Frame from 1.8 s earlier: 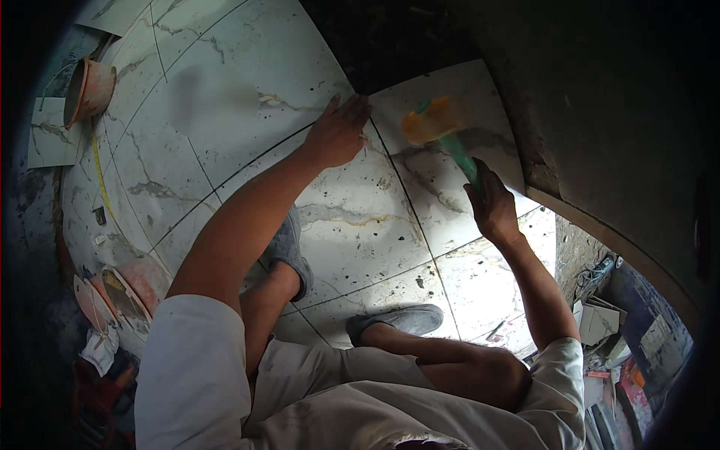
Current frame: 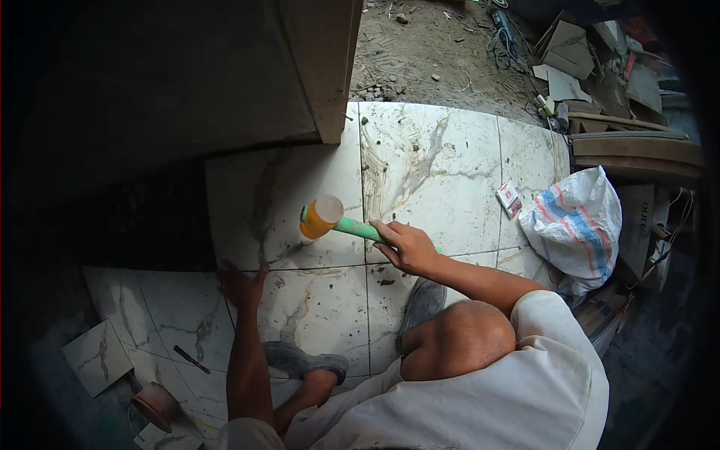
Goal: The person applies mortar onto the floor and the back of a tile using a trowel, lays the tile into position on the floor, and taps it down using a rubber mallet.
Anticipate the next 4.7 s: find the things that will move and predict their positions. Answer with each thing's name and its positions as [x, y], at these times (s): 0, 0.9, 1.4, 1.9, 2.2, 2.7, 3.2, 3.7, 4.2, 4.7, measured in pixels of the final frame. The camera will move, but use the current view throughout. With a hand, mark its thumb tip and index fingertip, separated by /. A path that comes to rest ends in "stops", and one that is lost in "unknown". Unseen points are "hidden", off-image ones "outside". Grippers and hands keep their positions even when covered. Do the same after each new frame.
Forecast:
orange rubber mallet with green handle: [338, 222] [426, 212] stops
left hand: [266, 268]/[223, 259] [260, 269]/[218, 260] [259, 276]/[217, 265] stops
right hand: [380, 247]/[373, 222] [424, 158]/[426, 151] [344, 103]/[345, 106] [346, 111]/[349, 111] [351, 90]/[352, 100] [344, 110]/[351, 113] [361, 85]/[363, 88] [447, 134]/[447, 134] [449, 170]/[451, 169] [449, 170]/[450, 168]

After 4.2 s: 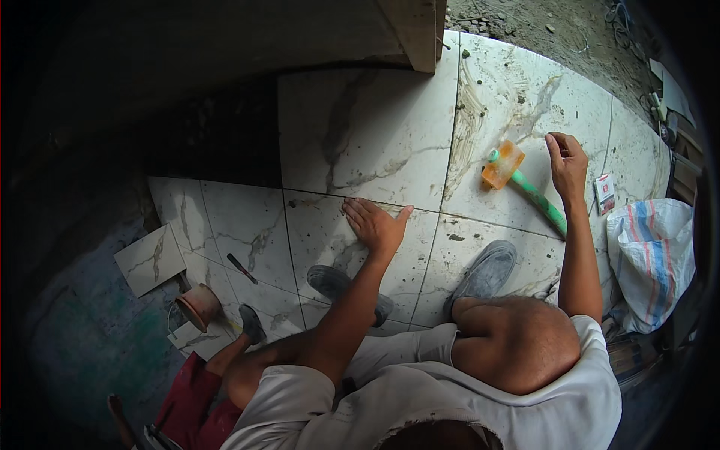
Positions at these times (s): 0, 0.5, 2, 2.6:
orange rubber mallet with green handle: [518, 179] [518, 179] [510, 177] [484, 158]
left hand: [407, 209]/[354, 199] [429, 214]/[413, 203] [469, 176]/[457, 136] [382, 173]/[360, 144]
right hand: [547, 137]/[549, 136] [547, 138]/[549, 135] [518, 218]/[530, 208] [495, 201]/[507, 192]

